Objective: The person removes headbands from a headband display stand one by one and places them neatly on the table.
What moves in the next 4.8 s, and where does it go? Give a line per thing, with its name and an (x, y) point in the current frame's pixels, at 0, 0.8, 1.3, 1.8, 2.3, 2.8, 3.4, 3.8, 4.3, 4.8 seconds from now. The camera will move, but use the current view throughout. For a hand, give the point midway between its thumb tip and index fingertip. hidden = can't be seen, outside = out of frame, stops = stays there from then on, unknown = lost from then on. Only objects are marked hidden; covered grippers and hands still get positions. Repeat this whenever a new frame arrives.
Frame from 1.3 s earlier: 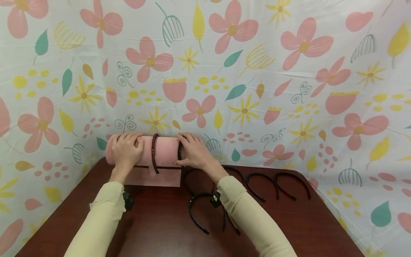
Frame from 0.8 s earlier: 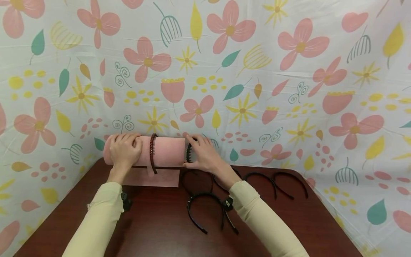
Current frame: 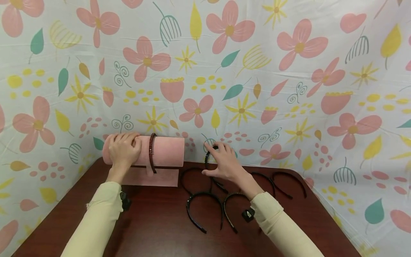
black toothed headband: (208, 160) (234, 172) (248, 182) (260, 193) (269, 202) (275, 209) (276, 210) stops
right hand: (210, 157) (235, 167) (247, 176) (259, 185) (266, 192) (267, 198) (267, 201) (267, 202) (266, 196) (257, 183)

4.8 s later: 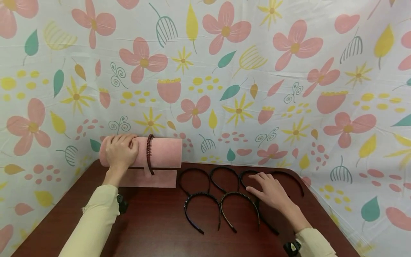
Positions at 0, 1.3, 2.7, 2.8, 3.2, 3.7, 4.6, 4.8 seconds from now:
brown beaded headband: (149, 153) (149, 153) (149, 153) (149, 153) (149, 153) (149, 152) (163, 152) (168, 152)
right hand: (254, 183) (226, 165) (177, 148) (172, 147) (159, 147) (152, 149) (166, 150) (171, 150)

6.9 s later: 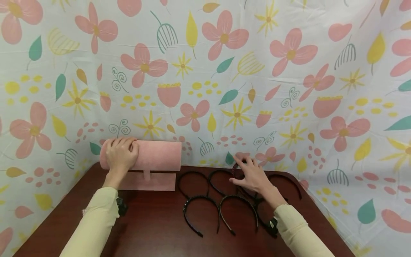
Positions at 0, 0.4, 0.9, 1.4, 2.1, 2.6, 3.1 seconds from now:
brown beaded headband: (236, 173) (248, 178) (264, 184) (279, 194) (297, 206) (299, 209) (302, 210)
right hand: (239, 168) (251, 171) (265, 177) (279, 186) (293, 197) (294, 199) (294, 200)

